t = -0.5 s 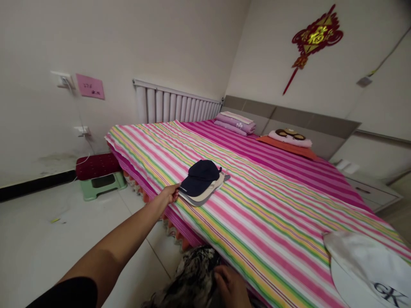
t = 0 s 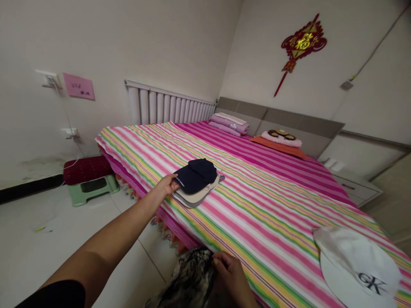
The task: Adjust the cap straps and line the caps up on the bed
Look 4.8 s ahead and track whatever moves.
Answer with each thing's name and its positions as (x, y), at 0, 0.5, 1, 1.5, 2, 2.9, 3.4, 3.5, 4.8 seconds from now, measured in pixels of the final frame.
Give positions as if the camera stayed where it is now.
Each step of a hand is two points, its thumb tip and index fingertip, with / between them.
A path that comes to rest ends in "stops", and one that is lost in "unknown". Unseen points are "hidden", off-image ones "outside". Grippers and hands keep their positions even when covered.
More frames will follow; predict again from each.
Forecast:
navy blue baseball cap: (196, 175) (234, 207) (251, 269) (249, 279) (251, 284) outside outside outside outside
left hand: (179, 175)/(181, 173) (212, 233)/(218, 220) (224, 230)/(230, 229) (226, 223)/(238, 222) (221, 217)/(226, 224) (253, 253)/(257, 243) (261, 274)/(264, 260) (259, 286)/(264, 265) (261, 269)/(258, 263)
right hand: (214, 257)/(212, 262) (262, 227)/(251, 213) (302, 264)/(281, 252) (304, 262)/(282, 251) (301, 307)/(291, 288) (321, 306)/(301, 307) (305, 269)/(288, 267) (302, 269)/(283, 265) (263, 264)/(259, 268)

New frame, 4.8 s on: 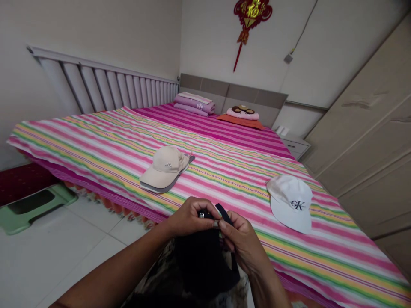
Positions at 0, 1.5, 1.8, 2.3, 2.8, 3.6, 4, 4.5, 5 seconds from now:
navy blue baseball cap: (205, 261) (205, 267) (203, 268) (203, 271) (202, 273) (202, 276) (201, 279) (203, 278) (204, 277)
left hand: (219, 224)/(218, 220) (212, 207)/(216, 206) (211, 206)/(215, 206) (214, 211)/(218, 209) (219, 219)/(218, 214) (216, 220)/(217, 216) (212, 207)/(217, 215) (215, 212)/(211, 221) (217, 216)/(213, 223)
right hand: (219, 219)/(219, 224) (224, 216)/(220, 228) (223, 217)/(221, 230) (223, 216)/(221, 229) (223, 217)/(225, 231) (221, 222)/(226, 224) (220, 221)/(226, 224) (221, 219)/(226, 223) (217, 234)/(221, 236)

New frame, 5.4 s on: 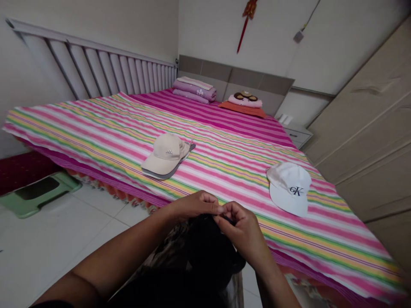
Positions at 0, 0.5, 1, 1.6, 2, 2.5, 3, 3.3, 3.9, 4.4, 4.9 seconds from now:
navy blue baseball cap: (212, 252) (204, 244) (213, 265) (220, 258) (221, 259) (220, 260) (219, 263) (219, 263) (219, 262) (219, 258) (218, 256)
left hand: (222, 205)/(216, 215) (215, 198)/(212, 205) (221, 205)/(220, 217) (232, 205)/(228, 213) (235, 209)/(230, 213) (230, 214)/(227, 214) (233, 219)/(229, 217) (230, 218)/(228, 217) (230, 214)/(227, 213) (229, 220)/(226, 211) (227, 212)/(221, 216)
right hand: (216, 215)/(221, 217) (227, 229)/(225, 236) (240, 230)/(236, 239) (242, 219)/(244, 234) (241, 217)/(243, 233) (242, 218)/(244, 233) (237, 217)/(239, 232) (243, 211)/(236, 229) (239, 220)/(242, 235) (239, 220)/(244, 234) (247, 218)/(237, 235)

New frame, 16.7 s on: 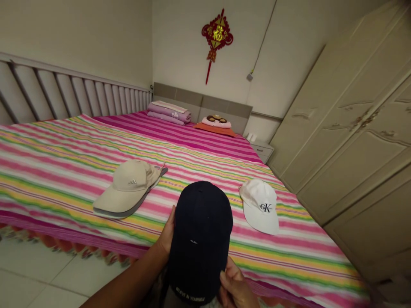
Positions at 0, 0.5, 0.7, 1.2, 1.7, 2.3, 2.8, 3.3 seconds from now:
navy blue baseball cap: (200, 240) (220, 207) (225, 198) (226, 194) (226, 196) stops
left hand: (178, 207)/(200, 211) (203, 216)/(204, 209) (212, 205)/(209, 201) (218, 199)/(215, 196) unknown
right hand: (220, 272)/(212, 256) (231, 229)/(228, 224) (235, 216)/(235, 216) (238, 207)/(236, 207) (239, 208)/(238, 211) (240, 218)/(238, 215) (207, 269)/(201, 259) (205, 277)/(198, 279)

